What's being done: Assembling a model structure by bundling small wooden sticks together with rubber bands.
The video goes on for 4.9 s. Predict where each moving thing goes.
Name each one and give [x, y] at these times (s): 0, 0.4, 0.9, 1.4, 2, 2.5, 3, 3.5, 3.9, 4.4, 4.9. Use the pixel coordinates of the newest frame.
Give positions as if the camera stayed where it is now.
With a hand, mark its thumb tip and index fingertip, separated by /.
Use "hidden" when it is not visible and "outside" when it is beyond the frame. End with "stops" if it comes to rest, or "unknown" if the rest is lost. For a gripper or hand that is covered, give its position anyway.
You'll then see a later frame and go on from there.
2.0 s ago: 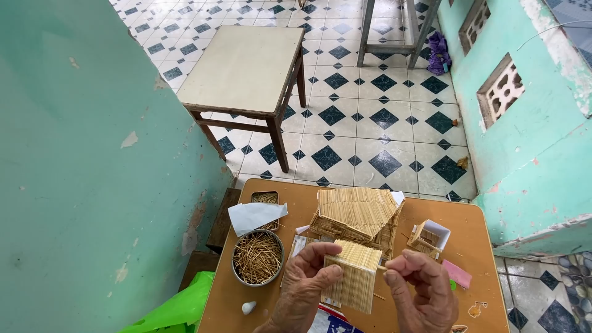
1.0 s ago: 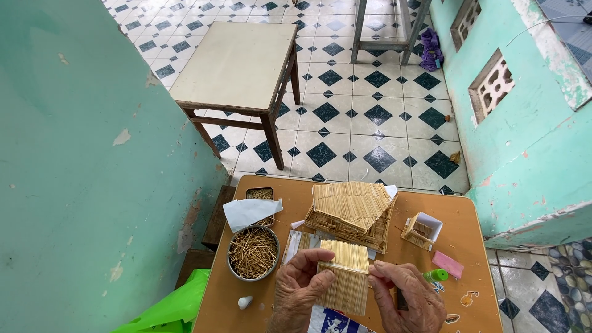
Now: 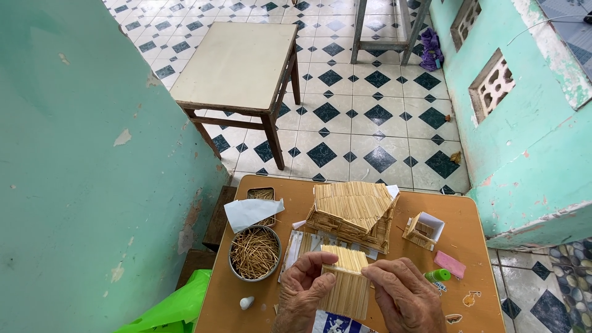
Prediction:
right hand: [372, 281]/[367, 268] [371, 282]/[366, 273] [371, 287]/[368, 270] [376, 284]/[372, 279] [375, 288]/[373, 280] [371, 285]/[367, 277] [371, 284]/[368, 279] [371, 281]/[368, 279] [368, 280]/[366, 278] [376, 280]/[367, 270] [378, 279]/[371, 268]

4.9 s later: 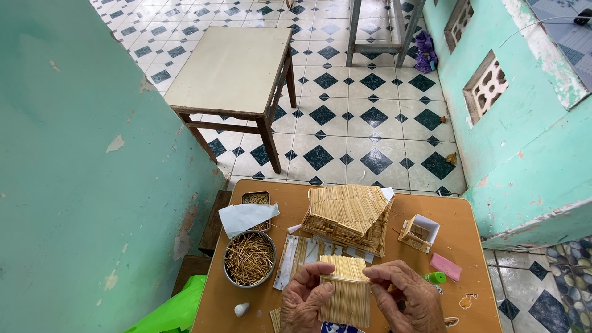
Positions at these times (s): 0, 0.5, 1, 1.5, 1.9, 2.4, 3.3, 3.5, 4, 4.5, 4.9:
small wooden stick roof piece: [346, 290] [347, 289] [348, 290] [348, 291] [348, 291] [349, 293] [348, 293] [349, 292] [350, 295] [352, 300] [353, 301]
left hand: [330, 284]/[331, 268] [331, 283]/[332, 267] [331, 284]/[332, 268] [332, 285]/[333, 269] [333, 287]/[335, 271] [335, 287]/[335, 272] [334, 288]/[335, 271] [334, 288]/[335, 271] [336, 288]/[338, 273] [339, 294]/[339, 276] [339, 294]/[339, 277]
right hand: [373, 283]/[366, 273] [376, 283]/[369, 276] [370, 287]/[367, 279] [373, 286]/[368, 278] [369, 291]/[366, 281] [370, 288]/[368, 283] [369, 286]/[367, 284] [370, 285]/[366, 283] [371, 287]/[369, 285] [375, 293]/[371, 291] [377, 293]/[374, 292]

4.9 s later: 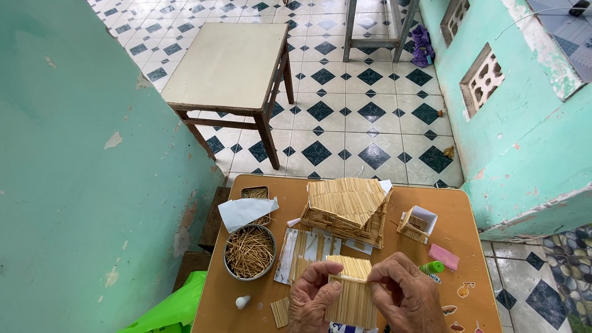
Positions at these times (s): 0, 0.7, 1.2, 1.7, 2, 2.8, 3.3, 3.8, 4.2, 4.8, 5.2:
small wooden stick roof piece: [352, 290] [353, 290] [352, 288] [352, 286] [353, 286] [342, 283] [339, 281] stops
left hand: [339, 284]/[338, 267] [338, 282]/[339, 267] [338, 281]/[337, 266] [339, 283]/[334, 255] [354, 289]/[353, 266] [355, 284]/[355, 280] [353, 282]/[352, 279] [351, 284]/[350, 281] [349, 281]/[348, 277] [349, 282]/[349, 279] [342, 290]/[349, 279]
right hand: [376, 282]/[373, 281] [378, 283]/[372, 282] [376, 281]/[371, 279] [373, 282]/[372, 279] [370, 284]/[368, 283] [361, 290]/[368, 279] [366, 283]/[361, 278] [365, 281]/[363, 280] [362, 284]/[360, 276] [354, 283]/[355, 285] [355, 284]/[356, 286]

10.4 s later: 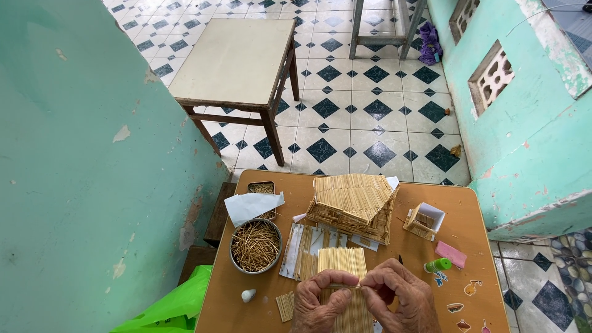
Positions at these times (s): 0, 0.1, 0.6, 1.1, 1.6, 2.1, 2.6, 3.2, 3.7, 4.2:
left hand: [350, 291]/[356, 282] [350, 291]/[356, 283] [347, 291]/[355, 281] [344, 291]/[353, 278] [345, 291]/[354, 281] [345, 290]/[352, 284] [345, 288]/[351, 282] [345, 285]/[350, 282] [336, 281]/[348, 280] [324, 275]/[341, 265]
right hand: [362, 286]/[363, 286] [362, 285]/[362, 286] [372, 278]/[364, 281] [371, 282]/[369, 280] [360, 283]/[363, 285] [360, 285]/[361, 282] [362, 286]/[359, 280] [366, 282]/[364, 281] [367, 284]/[365, 279] [356, 288]/[356, 280]

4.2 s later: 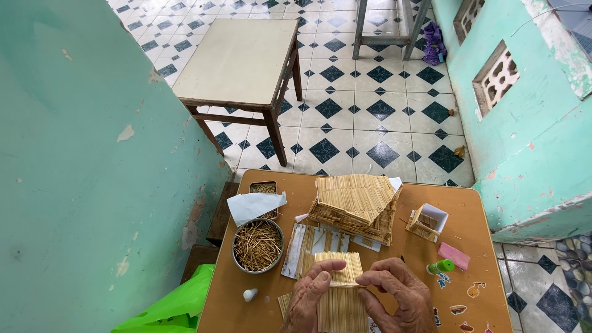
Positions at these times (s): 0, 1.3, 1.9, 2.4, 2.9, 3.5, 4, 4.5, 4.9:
small wooden stick roof piece: [340, 290] [317, 266] [333, 273] [333, 276] [335, 273] [340, 276] stops
thin wooden stick: [348, 285] [321, 259] [337, 270] [336, 268] [338, 264] [342, 267] stops
left hand: [326, 275]/[344, 265] [296, 256]/[314, 242] [330, 276]/[336, 252] [327, 272]/[329, 260] [325, 267]/[327, 255] [333, 273]/[334, 260] stops
right hand: [358, 288]/[358, 280] [373, 276]/[373, 269] [357, 272]/[352, 261] [353, 270]/[352, 265] [355, 266]/[353, 263] [361, 266]/[357, 264] [362, 269]/[359, 270] [371, 266]/[363, 267] [372, 271]/[365, 267]

